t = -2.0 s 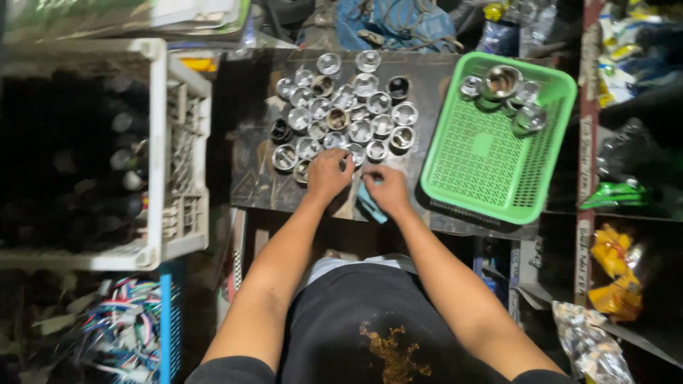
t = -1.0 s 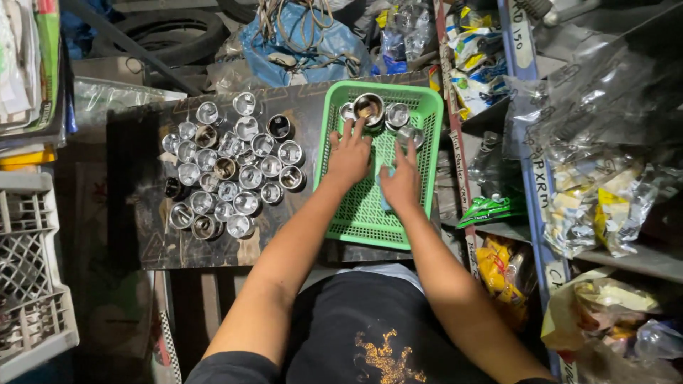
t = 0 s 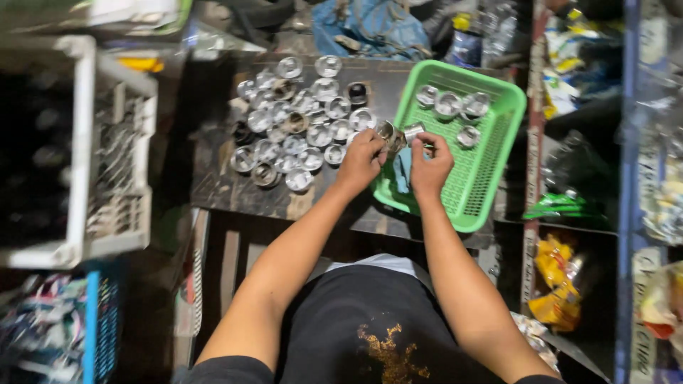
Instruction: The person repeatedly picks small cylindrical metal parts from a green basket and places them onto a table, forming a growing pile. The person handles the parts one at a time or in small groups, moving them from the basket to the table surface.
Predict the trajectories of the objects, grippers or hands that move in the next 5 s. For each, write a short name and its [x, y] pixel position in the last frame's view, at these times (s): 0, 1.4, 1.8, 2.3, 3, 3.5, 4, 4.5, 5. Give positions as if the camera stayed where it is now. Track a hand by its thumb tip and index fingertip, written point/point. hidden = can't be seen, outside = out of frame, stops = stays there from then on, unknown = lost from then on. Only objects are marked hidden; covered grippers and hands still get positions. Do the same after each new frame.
light blue cloth: [402, 171] [340, 218] [345, 213] [444, 167] [455, 164] [459, 148] [456, 163] [453, 162] [452, 169]
large brown-stained piston: [388, 135] [323, 179] [323, 182] stops
small silver piston: [414, 133] [346, 180] [350, 176] stops
small silver piston: [427, 96] [427, 96] [427, 96] [427, 96] [427, 96] [418, 121] [415, 132] [421, 130] [410, 137]
silver piston: [448, 105] [448, 105] [448, 105] [448, 105] [448, 105] [437, 134] [430, 149] [436, 150] [428, 156]
silver piston: [476, 105] [476, 105] [476, 105] [476, 105] [476, 105] [467, 114] [464, 124] [481, 126] [480, 138]
left hand: [380, 157]/[380, 163] [325, 199]/[329, 199] [338, 169]/[339, 169] [425, 132]/[434, 117] [435, 145]/[439, 125] [427, 147]/[434, 137] [417, 165]/[427, 154] [425, 155]/[449, 133] [419, 161]/[430, 141]
right hand: [416, 142]/[417, 135] [341, 199]/[339, 194] [344, 184]/[343, 170] [445, 141]/[473, 111] [448, 143]/[463, 119] [453, 146]/[461, 121] [459, 134]/[466, 128] [475, 138]/[481, 129] [470, 145]/[472, 141]

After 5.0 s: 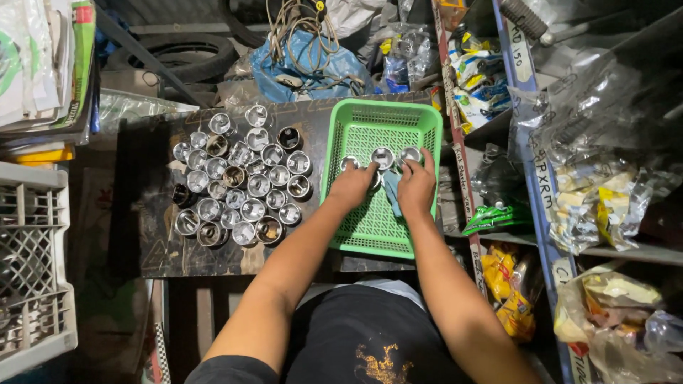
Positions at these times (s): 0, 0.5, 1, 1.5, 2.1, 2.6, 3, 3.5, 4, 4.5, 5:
light blue cloth: [392, 192] [394, 197] [389, 213] [381, 216] [310, 220] [224, 267] [244, 271] [242, 270] [251, 273] [266, 273] [266, 268]
small silver piston: [350, 165] [355, 167] [350, 172] [341, 177] [252, 182] [165, 257] [179, 263] [175, 267] [189, 272] [213, 260] [221, 249]
silver piston: [372, 180] [371, 186] [368, 190] [361, 194] [282, 198] [198, 260] [213, 266] [210, 271] [222, 280] [248, 265] [254, 256]
silver piston: [411, 158] [403, 163] [393, 171] [386, 179] [315, 169] [222, 230] [243, 237] [240, 236] [252, 239] [264, 242] [266, 239]
silver piston: [382, 158] [376, 163] [371, 168] [365, 174] [278, 170] [185, 240] [199, 245] [197, 251] [214, 258] [237, 245] [244, 233]
small silver piston: hidden hidden [385, 190] [377, 195] [305, 192] [227, 248] [247, 256] [245, 254] [256, 256] [272, 256] [275, 253]
left hand: [365, 187]/[372, 166] [370, 200]/[368, 175] [367, 202]/[362, 175] [359, 210]/[355, 179] [281, 214]/[271, 185] [199, 273]/[185, 251] [212, 277]/[198, 257] [210, 285]/[196, 263] [221, 294]/[211, 271] [248, 279]/[233, 253] [254, 268]/[240, 245]
right hand: [403, 167]/[405, 162] [400, 176]/[401, 170] [387, 192]/[392, 180] [381, 195]/[385, 192] [303, 195]/[310, 185] [217, 253]/[220, 246] [238, 259]/[241, 253] [236, 257]/[237, 250] [246, 260]/[247, 254] [260, 262]/[262, 256] [263, 259]/[264, 253]

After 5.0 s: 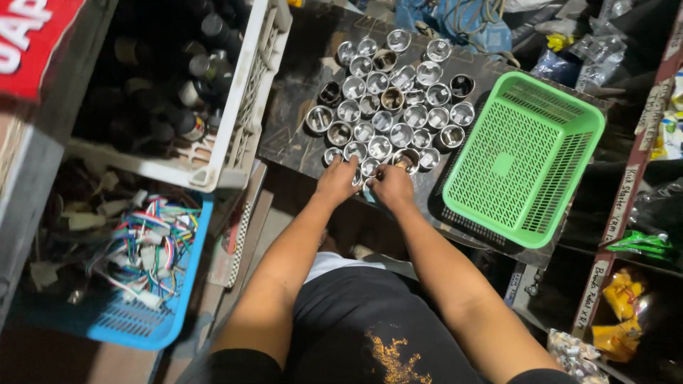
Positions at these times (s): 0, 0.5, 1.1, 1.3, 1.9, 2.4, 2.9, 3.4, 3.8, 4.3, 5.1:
green plastic basket: [524, 159] [524, 159] [549, 153] [555, 150] [570, 156] [580, 147] [567, 145] stops
light blue cloth: [369, 193] [379, 190] [478, 200] [511, 206] [533, 206] [527, 193] [430, 184] [435, 184] [445, 180] [480, 164] [506, 135]
silver piston: [354, 178] [347, 174] [338, 169] stops
grey piston with pin bore: [451, 137] [451, 137] [451, 137] [451, 137] [451, 137] [451, 137] [442, 135] [443, 142] [441, 143] [472, 111] [495, 107]
left hand: [355, 189]/[350, 161] [371, 182]/[359, 156] [511, 160]/[491, 147] [510, 165]/[499, 138] [506, 165]/[505, 137] [501, 143]/[502, 133] [424, 142]/[429, 134] [425, 142]/[431, 137] [435, 155]/[430, 129] [466, 129]/[471, 98] [490, 130]/[492, 94]
right hand: [372, 183]/[373, 179] [382, 179]/[384, 170] [496, 173]/[500, 161] [519, 191]/[524, 186] [543, 189]/[541, 185] [545, 176]/[539, 171] [438, 158]/[444, 138] [436, 150]/[446, 141] [441, 149]/[446, 142] [469, 129]/[479, 107] [486, 119]/[504, 103]

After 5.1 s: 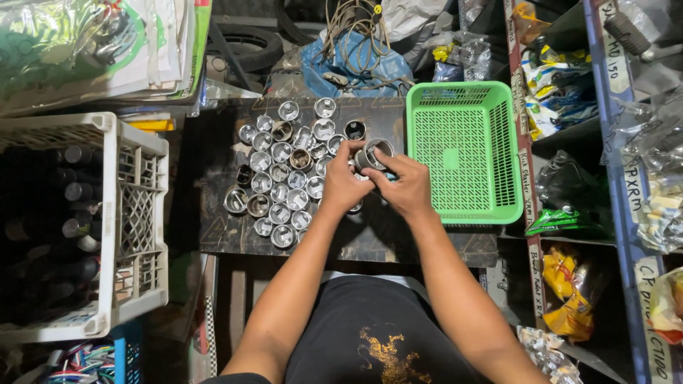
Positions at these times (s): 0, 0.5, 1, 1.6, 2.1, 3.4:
grey piston with pin bore: [375, 155] [375, 150] [369, 140] [358, 136] [361, 154] [358, 155]
steel piston pin: hidden hidden hidden [385, 154] [399, 147] [379, 143]
left hand: [378, 176]/[367, 146] [376, 172]/[365, 140] [375, 160]/[356, 133] [373, 152]/[343, 134] [387, 168]/[374, 146] [380, 154]/[379, 136]
right hand: [366, 171]/[375, 154] [366, 168]/[379, 153] [377, 159]/[386, 136] [401, 157]/[403, 147] [418, 142]/[419, 132] [393, 145]/[384, 144]

